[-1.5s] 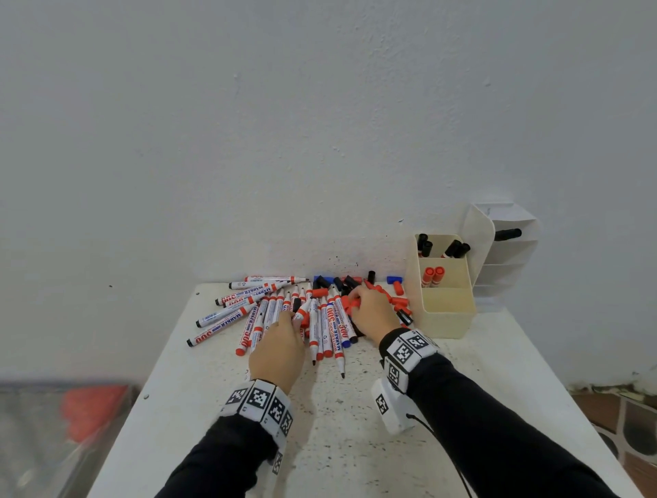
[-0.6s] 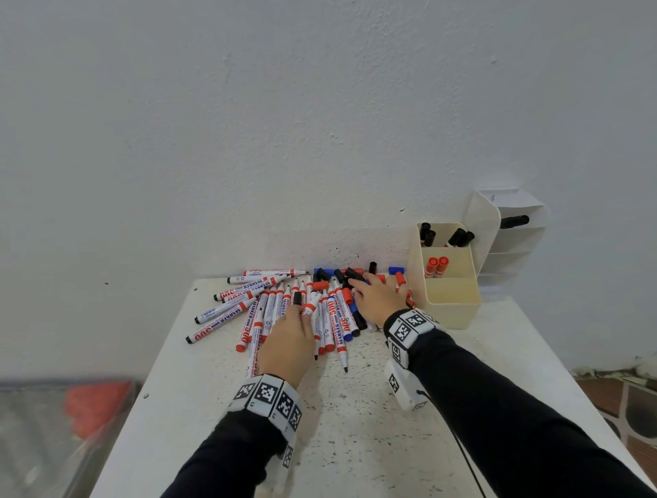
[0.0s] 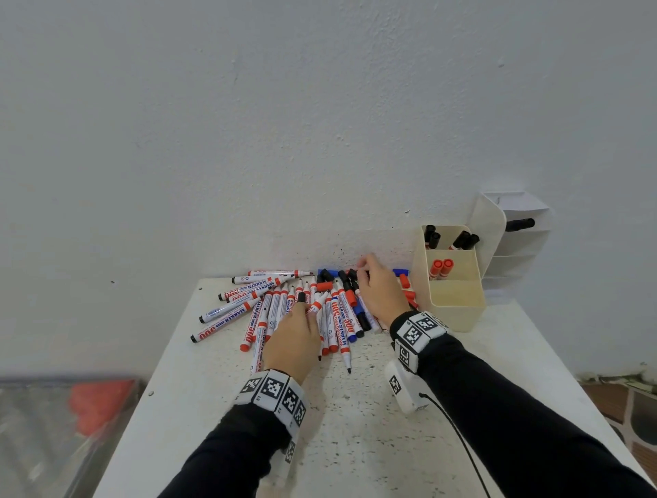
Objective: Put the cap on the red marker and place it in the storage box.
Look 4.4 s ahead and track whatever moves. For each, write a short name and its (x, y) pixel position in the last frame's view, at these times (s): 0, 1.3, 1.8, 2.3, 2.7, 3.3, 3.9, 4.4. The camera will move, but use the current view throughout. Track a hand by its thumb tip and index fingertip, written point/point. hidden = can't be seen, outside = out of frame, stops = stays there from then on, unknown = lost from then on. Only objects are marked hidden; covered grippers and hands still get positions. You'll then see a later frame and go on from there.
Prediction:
white marker with black tip: (316, 304) (329, 305) (334, 317) (342, 320) (357, 257) (444, 230) (452, 237) (457, 242)
black marker cap: (362, 265) (352, 280) (345, 306) (363, 265) (379, 229) (459, 205) (464, 227) (464, 227)
white marker with blue end: hidden hidden hidden (399, 319) (391, 336) (401, 346) (401, 346) hidden
left hand: (314, 305)/(309, 301) (324, 308)/(322, 306) (333, 312)/(331, 315) (343, 313)/(346, 337) (268, 339)/(253, 319) (275, 326)/(261, 317) (306, 316)/(298, 307) (310, 317)/(303, 298)
right hand: (358, 268)/(353, 265) (343, 285)/(346, 280) (342, 287)/(346, 300) (344, 291)/(346, 311) (369, 231)/(375, 220) (458, 206)/(456, 195) (424, 241)/(430, 227) (371, 282)/(363, 271)

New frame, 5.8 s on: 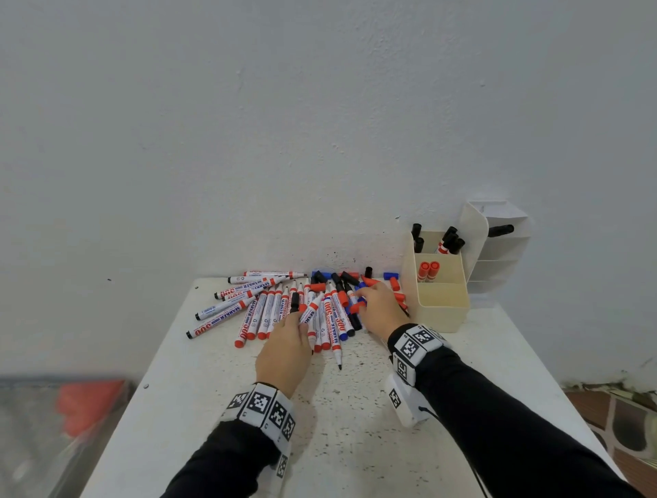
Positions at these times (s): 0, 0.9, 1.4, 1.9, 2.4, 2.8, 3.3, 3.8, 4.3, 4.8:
white marker with black tip: (311, 309) (307, 311) (321, 313) (336, 323) (339, 309) (432, 217) (430, 230) (428, 240) (427, 249) (427, 249)
black marker cap: (355, 322) (361, 325) (346, 301) (346, 298) (346, 295) (459, 198) (440, 237) (434, 240) (427, 243) (427, 243)
white marker with blue tip: hidden hidden hidden hidden hidden hidden hidden hidden (327, 279) (322, 293)
left hand: (303, 317)/(303, 313) (299, 314)/(299, 309) (307, 318)/(309, 304) (336, 323)/(331, 315) (345, 305)/(351, 330) (328, 328)/(341, 312) (338, 334)/(348, 315) (359, 307)/(355, 307) (325, 283)/(322, 278) (319, 295)/(313, 292)
right hand: (360, 304)/(355, 288) (352, 332)/(356, 314) (350, 287)/(340, 294) (348, 288)/(354, 315) (334, 275)/(345, 293) (447, 195)/(449, 191) (434, 231)/(429, 225) (385, 236)/(376, 235) (364, 306)/(361, 295) (377, 300)/(376, 285)

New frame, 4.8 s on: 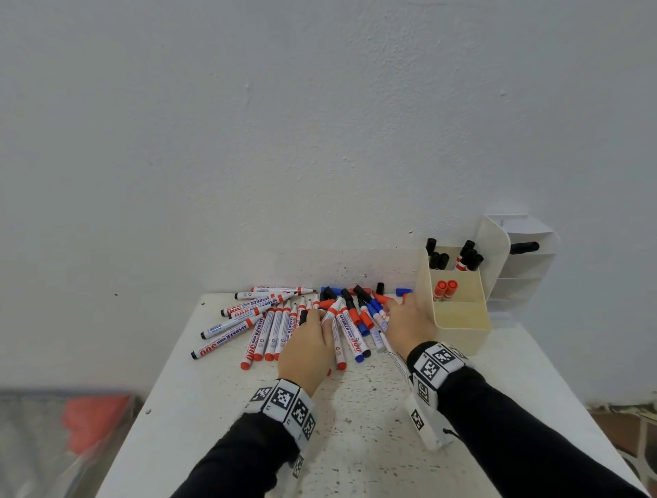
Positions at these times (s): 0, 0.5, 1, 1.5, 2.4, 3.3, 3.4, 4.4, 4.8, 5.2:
white marker with blue tip: (332, 312) (333, 312) (333, 313) (334, 316) (347, 321) (466, 240) (464, 246) (443, 320) stops
blue marker cap: hidden hidden (370, 310) (375, 294) (354, 310) (497, 207) (489, 213) (442, 314) stops
left hand: (329, 315)/(323, 311) (328, 316)/(325, 319) (329, 314)/(325, 314) (330, 317)/(327, 308) (347, 317)/(361, 327) (342, 344)/(328, 337) (346, 343)/(329, 337) (337, 323)/(318, 323) (320, 308)/(319, 315) (307, 318)/(311, 318)
right hand: (390, 319)/(389, 303) (381, 312)/(383, 309) (376, 312)/(367, 292) (368, 294)/(371, 286) (350, 290)/(354, 314) (491, 203)/(484, 202) (484, 212)/(478, 211) (431, 301)/(436, 298) (367, 321)/(358, 306) (368, 304)/(365, 296)

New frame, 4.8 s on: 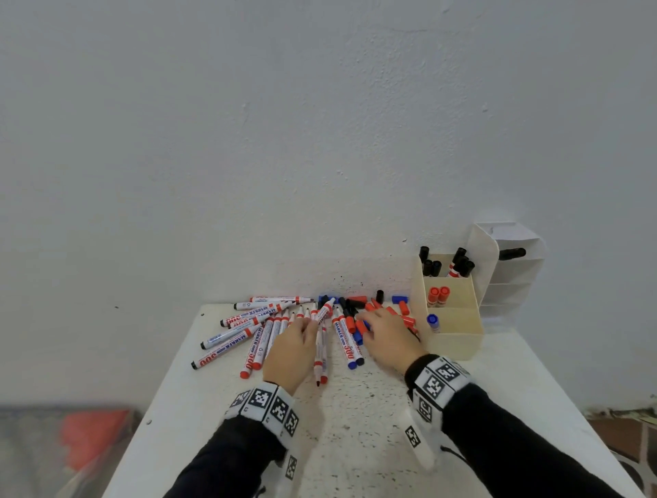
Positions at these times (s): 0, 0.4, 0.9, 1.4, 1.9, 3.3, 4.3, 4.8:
white marker with red tip: (323, 312) (324, 321) (333, 331) (336, 333) (347, 338) (453, 287) (452, 297) (452, 297)
red marker cap: hidden (368, 316) (361, 308) (359, 315) (368, 328) (457, 276) (453, 291) (453, 291)
left hand: (317, 316)/(316, 323) (305, 326)/(309, 326) (312, 333)/(317, 333) (313, 334)/(322, 334) (343, 338)/(337, 332) (336, 342)/(350, 329) (317, 332)/(314, 315) (319, 338)/(317, 320)
right hand: (363, 328)/(354, 313) (364, 312)/(362, 304) (357, 305)/(361, 296) (361, 305)/(359, 304) (367, 309)/(370, 331) (450, 273)/(445, 272) (365, 328)/(354, 310) (351, 323)/(341, 309)

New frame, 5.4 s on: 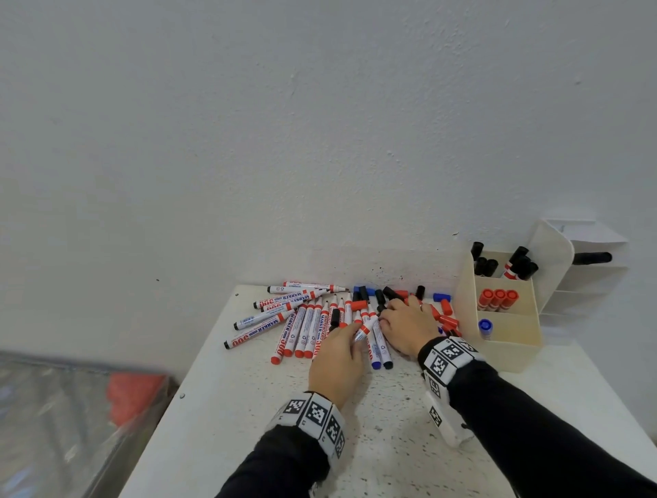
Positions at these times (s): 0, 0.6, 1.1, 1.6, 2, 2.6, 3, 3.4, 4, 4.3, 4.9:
white marker with black tip: (364, 329) (364, 325) (366, 326) (376, 336) (388, 341) (519, 242) (510, 262) (502, 266) (491, 271) stops
black marker cap: hidden (380, 310) (391, 297) (389, 327) (392, 333) (561, 214) (522, 241) (510, 251) (493, 266) stops
white marker with red tip: hidden hidden hidden hidden hidden (362, 335) (361, 331) (352, 329) (335, 306) (337, 311) (343, 316)
left hand: (359, 333)/(360, 311) (353, 331)/(354, 308) (355, 331)/(356, 311) (373, 336)/(373, 316) (394, 336)/(393, 361) (366, 349)/(358, 346) (371, 353)/(356, 336) (356, 349)/(348, 351) (323, 313)/(320, 313) (324, 317)/(321, 321) (329, 317)/(326, 316)
right hand: (379, 317)/(379, 313) (385, 300)/(371, 307) (388, 303)/(394, 300) (389, 309)/(390, 315) (390, 315)/(396, 338) (550, 211)/(545, 202) (516, 239)/(518, 230) (492, 244)/(484, 241) (362, 319)/(351, 303) (363, 305)/(360, 301) (368, 296)/(363, 284)

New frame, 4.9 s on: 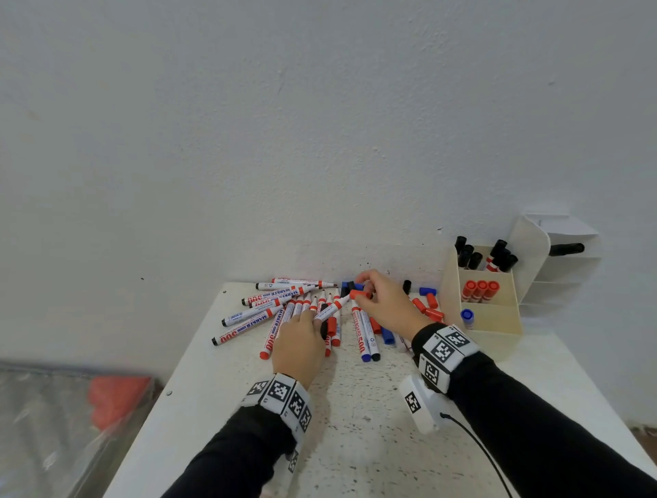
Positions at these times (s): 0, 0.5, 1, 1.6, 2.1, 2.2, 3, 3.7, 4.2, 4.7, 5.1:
white marker with red tip: (332, 309) (340, 312) (373, 321) (481, 227) (494, 277) (496, 280) (484, 284) stops
red marker cap: (357, 294) (359, 299) (379, 310) (512, 192) (500, 230) (498, 236) (486, 278) stops
white marker with black tip: hidden hidden hidden hidden (367, 321) (367, 321) (347, 299) (314, 302) (318, 310) (325, 313) (328, 314)
black marker cap: hidden hidden hidden hidden hidden hidden hidden hidden (342, 307) (352, 282) (344, 302)
left hand: (318, 311)/(315, 310) (326, 315)/(326, 317) (370, 321)/(361, 352) (367, 336)/(364, 327) (367, 341)/(351, 313) (366, 337)/(348, 310) (344, 311)/(341, 319) (307, 311)/(307, 311) (311, 318)/(310, 316) (315, 321)/(313, 315) (316, 320)/(315, 306)
right hand: (355, 289)/(351, 278) (362, 283)/(363, 288) (381, 284)/(383, 309) (500, 190)/(495, 181) (505, 263)/(493, 262) (508, 267)/(496, 268) (410, 280)/(396, 280) (342, 321)/(314, 305) (333, 303)/(336, 296) (348, 281)/(349, 276) (342, 291)/(343, 287)

